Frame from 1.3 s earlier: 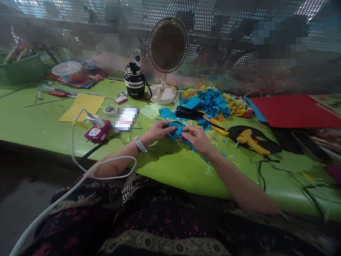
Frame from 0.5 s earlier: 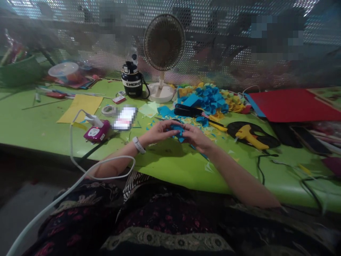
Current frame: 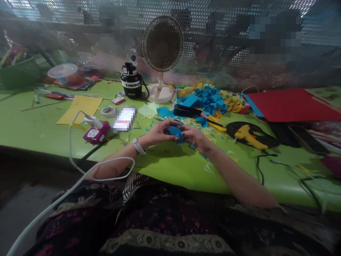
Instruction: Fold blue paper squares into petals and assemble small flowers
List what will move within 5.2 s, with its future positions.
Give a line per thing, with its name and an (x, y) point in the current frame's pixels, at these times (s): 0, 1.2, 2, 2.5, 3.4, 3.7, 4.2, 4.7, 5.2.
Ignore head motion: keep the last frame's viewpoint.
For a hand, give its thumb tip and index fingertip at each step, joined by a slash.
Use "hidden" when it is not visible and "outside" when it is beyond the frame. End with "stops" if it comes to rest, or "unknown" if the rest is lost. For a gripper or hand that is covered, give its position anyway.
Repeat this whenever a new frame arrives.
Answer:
left hand: (179, 140)/(180, 127) (173, 127)/(177, 122) (173, 129)/(177, 125) (173, 132)/(177, 128) (173, 131)/(176, 127) (173, 131)/(176, 127) (174, 132)/(177, 127) (176, 132)/(176, 125) (175, 129)/(175, 118)
right hand: (179, 134)/(176, 131) (179, 131)/(182, 134) (181, 130)/(183, 130) (181, 133)/(180, 129) (182, 133)/(180, 129) (181, 134)/(180, 130) (180, 133)/(180, 124) (182, 131)/(179, 130) (180, 131)/(175, 128)

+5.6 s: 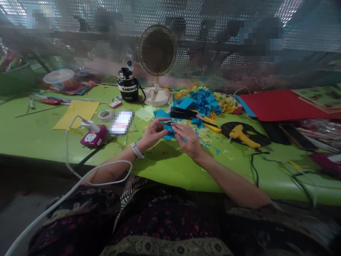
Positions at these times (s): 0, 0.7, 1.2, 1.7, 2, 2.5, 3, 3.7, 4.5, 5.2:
left hand: (172, 131)/(170, 121) (170, 131)/(172, 129) (168, 124)/(170, 117) (169, 124)/(171, 122) (169, 125)/(171, 123) (167, 133)/(173, 129) (168, 130)/(173, 125) (169, 131)/(174, 129) (167, 134)/(173, 128) (168, 133)/(168, 137)
right hand: (175, 134)/(169, 129) (176, 130)/(175, 132) (178, 129)/(178, 129) (177, 131)/(177, 130) (177, 131)/(177, 130) (178, 132)/(176, 134) (188, 125)/(185, 122) (180, 132)/(177, 129) (181, 133)/(173, 130) (175, 132)/(173, 131)

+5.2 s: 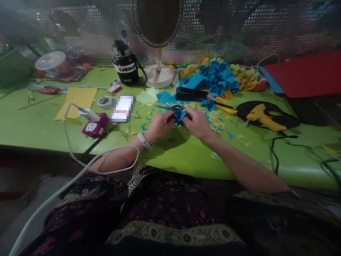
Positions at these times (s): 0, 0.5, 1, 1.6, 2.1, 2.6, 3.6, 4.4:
left hand: (174, 119)/(174, 123) (175, 118)/(171, 123) (173, 118)/(169, 124) (175, 127)/(179, 113) (175, 126)/(181, 105) (178, 117)/(183, 108) (177, 115)/(176, 116) (173, 115)/(172, 115)
right hand: (182, 117)/(179, 116) (181, 117)/(178, 115) (180, 119)/(178, 118) (182, 121)/(177, 120) (180, 120)/(172, 117) (185, 117)/(178, 114) (180, 119)/(174, 110) (187, 118)/(184, 112)

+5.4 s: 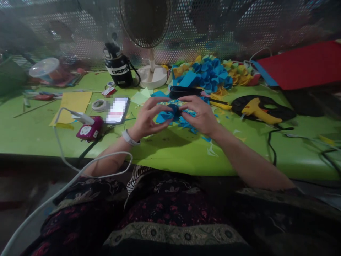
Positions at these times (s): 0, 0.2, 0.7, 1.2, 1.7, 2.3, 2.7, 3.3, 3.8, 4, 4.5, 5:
left hand: (171, 118)/(171, 109) (170, 118)/(172, 112) (169, 116)/(169, 118) (168, 119)/(171, 120) (167, 114)/(168, 116) (166, 111)/(168, 113) (165, 112)/(166, 112) (165, 113)/(166, 114) (166, 113)/(166, 115) (165, 112)/(167, 113) (168, 113)/(168, 114) (170, 116)/(170, 118)
right hand: (181, 112)/(176, 112) (181, 113)/(175, 112) (177, 116)/(174, 115) (176, 118)/(173, 119) (173, 114)/(174, 98) (169, 122)/(166, 98) (168, 124)/(167, 97) (166, 128)/(166, 100) (167, 124)/(167, 100) (167, 122)/(166, 102) (175, 114)/(173, 102) (177, 115)/(172, 113)

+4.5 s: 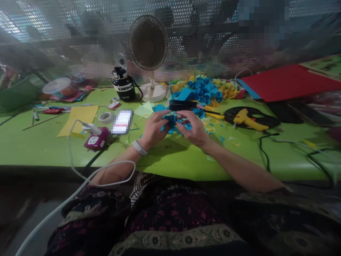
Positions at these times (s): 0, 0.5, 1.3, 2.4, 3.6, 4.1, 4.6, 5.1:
blue folded paper flower: (172, 121) (173, 122) (174, 120) (173, 121) (172, 122) (175, 119) (183, 115) (169, 141)
left hand: (169, 123)/(169, 124) (171, 126)/(171, 128) (171, 125)/(172, 121) (173, 124)/(173, 123) (170, 124)/(170, 119) (170, 124)/(170, 114) (158, 112)/(158, 107) (158, 127)/(165, 122)
right hand: (176, 124)/(174, 114) (178, 125)/(173, 123) (179, 122)/(176, 123) (179, 123)/(176, 123) (179, 120)/(176, 117) (177, 124)/(177, 125) (181, 117)/(183, 119) (174, 141)/(172, 141)

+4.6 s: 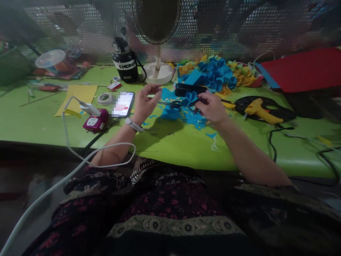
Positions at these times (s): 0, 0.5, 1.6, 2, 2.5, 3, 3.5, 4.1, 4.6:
blue folded paper flower: (190, 100) (172, 127) stops
blue paper square: (170, 114) (170, 113) (179, 105) (178, 108) (175, 113) (176, 115) (175, 113) (164, 96) (158, 94)
left hand: (162, 95)/(162, 89) (161, 113)/(169, 108) (175, 103)/(174, 97) (176, 101)/(175, 101) (178, 104)/(175, 109) (180, 108)/(175, 110) (178, 104)/(174, 107) (168, 89)/(171, 100) (167, 95)/(163, 95)
right hand: (188, 102)/(190, 104) (178, 128)/(175, 128) (180, 107)/(185, 107) (183, 101)/(186, 108) (180, 103)/(185, 111) (177, 107)/(184, 111) (180, 104)/(183, 107) (178, 104)/(173, 104) (178, 109)/(177, 104)

